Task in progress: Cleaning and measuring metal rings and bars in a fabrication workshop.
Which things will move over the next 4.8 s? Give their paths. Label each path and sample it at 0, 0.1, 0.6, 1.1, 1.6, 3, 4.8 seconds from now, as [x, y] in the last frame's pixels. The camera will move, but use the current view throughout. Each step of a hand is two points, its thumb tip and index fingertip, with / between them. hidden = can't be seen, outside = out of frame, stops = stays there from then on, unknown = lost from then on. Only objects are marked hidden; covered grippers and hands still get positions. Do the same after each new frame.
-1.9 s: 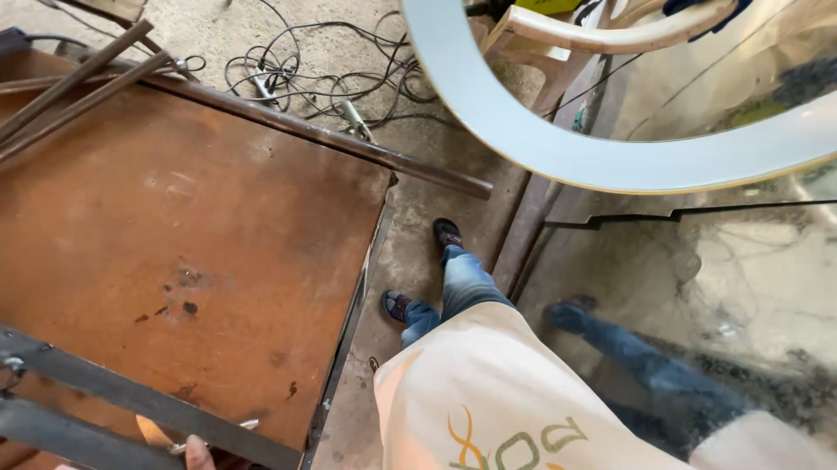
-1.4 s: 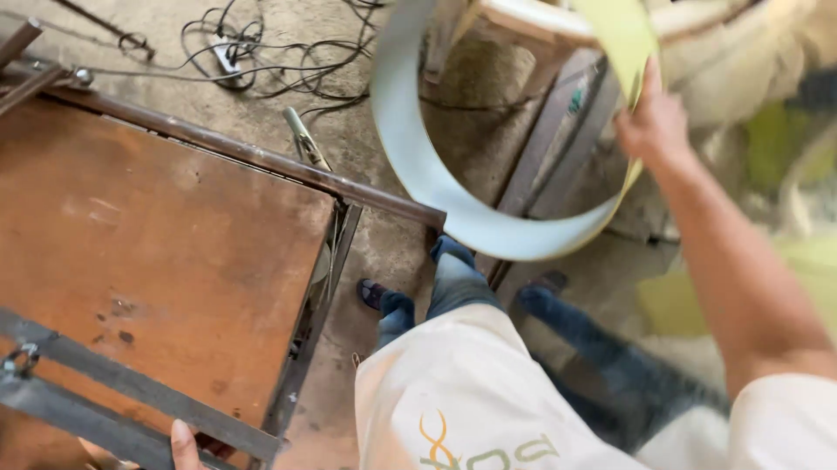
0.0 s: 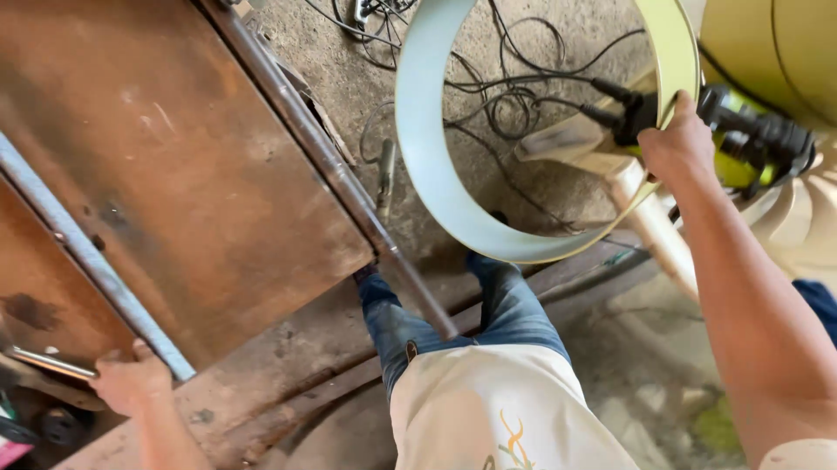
yellow-green metal ring with pale blue inside: [547, 111] [546, 89] outside outside outside outside outside
bolted flat steel bars: [81, 251] [86, 258] [133, 195] [133, 195] hidden hidden hidden
left hand: [143, 341]/[114, 358] [161, 330]/[135, 345] [480, 154]/[465, 147] outside outside outside unknown
right hand: [651, 134]/[688, 91] [662, 109]/[697, 67] outside outside outside outside [818, 38]/[800, 44]

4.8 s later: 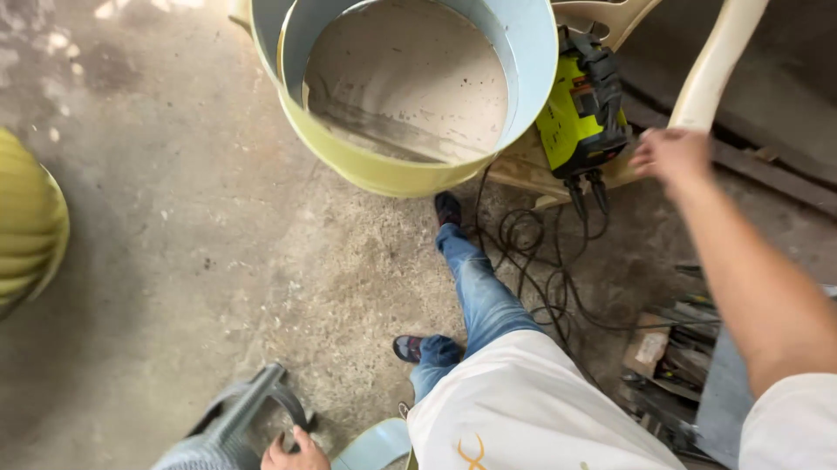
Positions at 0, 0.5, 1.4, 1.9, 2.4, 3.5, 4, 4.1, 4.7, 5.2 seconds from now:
yellow-green metal ring with pale blue inside: [403, 59] [403, 59] [403, 59] [405, 76] [379, 99] [398, 108] [389, 103] [390, 104] [438, 70] [379, 76]
dark blue cloth: hidden outside [580, 19] [493, 53] hidden [481, 14] [501, 24] outside [321, 148] [285, 113]
right hand: [641, 135]/[639, 141] outside unknown

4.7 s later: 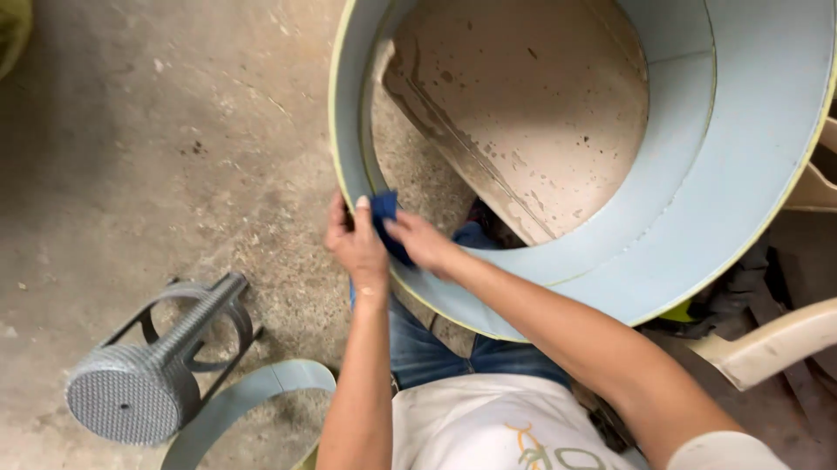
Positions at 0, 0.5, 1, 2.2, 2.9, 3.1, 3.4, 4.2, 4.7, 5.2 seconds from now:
yellow-green metal ring with pale blue inside: [575, 137] [461, 179] [491, 205] [672, 153] [669, 152] [692, 153] [682, 129] [681, 177] [669, 216] [670, 153]
dark blue cloth: [388, 225] [408, 246] [505, 315] outside [795, 371] outside outside [585, 432] [536, 337] [416, 359]
left hand: [363, 205]/[347, 185] [368, 258]/[365, 204] [320, 243]/[334, 216] [648, 367]/[674, 360] outside outside [546, 305]/[596, 306] outside [681, 255]/[672, 271] outside/[702, 2]
right hand: [389, 221]/[380, 219] [369, 198]/[388, 184] [465, 323]/[479, 280] outside [730, 361]/[783, 365] [787, 373]/outside [766, 279]/[823, 286] [569, 413]/[567, 397] outside/[627, 370] [493, 458]/[511, 396]

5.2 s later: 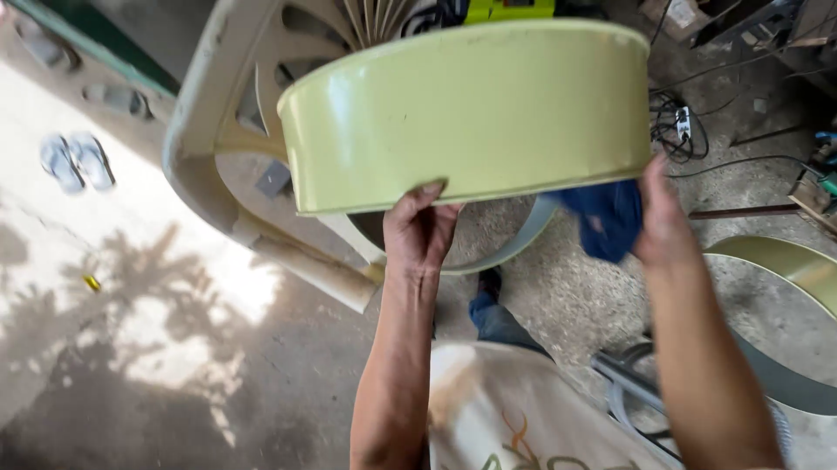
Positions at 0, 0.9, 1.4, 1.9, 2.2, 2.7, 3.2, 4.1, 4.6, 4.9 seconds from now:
yellow-green metal ring with pale blue inside: [778, 321] [778, 321] [778, 321] [778, 321] [778, 321] [778, 321] [778, 321] [778, 321] [807, 297] [794, 312]
yellow-green metal ring with pale blue inside: [464, 117] [461, 95] [595, 152] outside [743, 305] [694, 316] [720, 301] [706, 305] [720, 299] [720, 299]
dark blue cloth: [604, 217] [364, 93] [632, 255] [805, 359] outside [764, 379] [757, 340] outside outside [753, 244]
left hand: [435, 188]/[436, 163] [588, 254]/[595, 238] [764, 347]/[774, 304] outside outside [785, 301]/[766, 300] [749, 294]/[735, 290] [743, 280]/[718, 254] outside/[821, 283] [831, 310]/[823, 289]
right hand: [656, 164]/[618, 158] [361, 153]/[352, 110] unknown

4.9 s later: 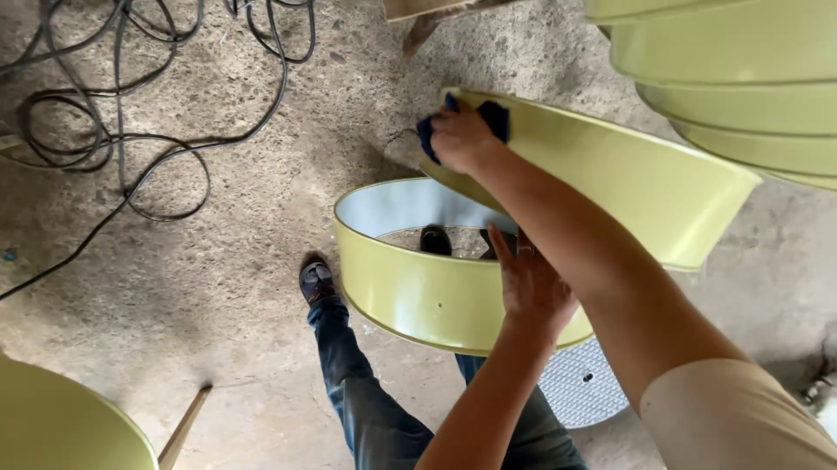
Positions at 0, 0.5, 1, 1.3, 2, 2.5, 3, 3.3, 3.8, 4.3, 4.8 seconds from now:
yellow-green metal ring with pale blue inside: [591, 178] [591, 172] [585, 170] [561, 191] stops
yellow-green metal ring with pale blue inside: [460, 268] [460, 268] [460, 268] [460, 268] [487, 243] [500, 233] stops
yellow-green metal ring with pale blue inside: [65, 424] [65, 424] [65, 424] [65, 424] [65, 424] [65, 424] [65, 424] [65, 424] outside outside outside
dark blue cloth: [464, 128] [718, 232] [562, 175] [498, 304] [710, 334] [178, 456] outside outside outside outside outside
left hand: [579, 254]/[558, 208] [584, 254]/[559, 217] [580, 323]/[552, 289] [424, 358]/[437, 353] [415, 321]/[428, 310] [363, 399]/[388, 381] outside outside outside outside outside
right hand: [461, 147]/[456, 139] [705, 258]/[707, 244] [579, 192]/[591, 180] [521, 312]/[528, 302] [704, 303]/[719, 287] [210, 442]/[210, 426] outside outside outside outside unknown

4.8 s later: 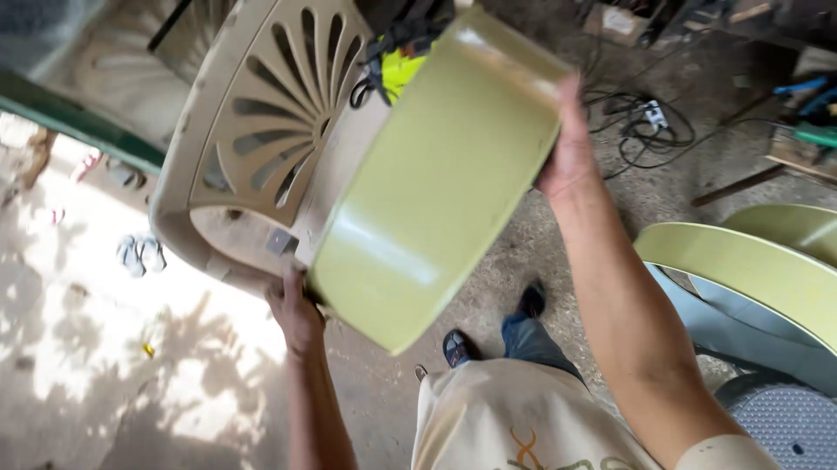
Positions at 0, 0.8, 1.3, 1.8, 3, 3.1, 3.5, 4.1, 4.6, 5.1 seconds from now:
yellow-green metal ring with pale blue inside: [438, 183] [552, 208] [537, 242] [450, 207] [624, 311] [635, 297] [645, 291] [672, 299] stops
dark blue cloth: [583, 176] [667, 297] [753, 136] [671, 265] [667, 370] [676, 347] [687, 339] [548, 224] [415, 128] [315, 243]
left hand: [293, 261]/[304, 293] [497, 169]/[476, 217] [471, 219]/[462, 269] [309, 217]/[308, 207] [690, 283]/[673, 265] [687, 278]/[687, 255] [661, 298]/[635, 268] [472, 241]/[457, 229] [319, 267]/[284, 281] [319, 268]/[295, 286]
right hand: [575, 94]/[516, 99] [623, 312]/[619, 305] [715, 128]/[717, 84] [658, 240]/[653, 246] [688, 356]/[670, 340] [703, 341]/[678, 326] [714, 323]/[676, 330] [549, 202]/[540, 207] [396, 149]/[402, 127] [312, 243]/[301, 240]

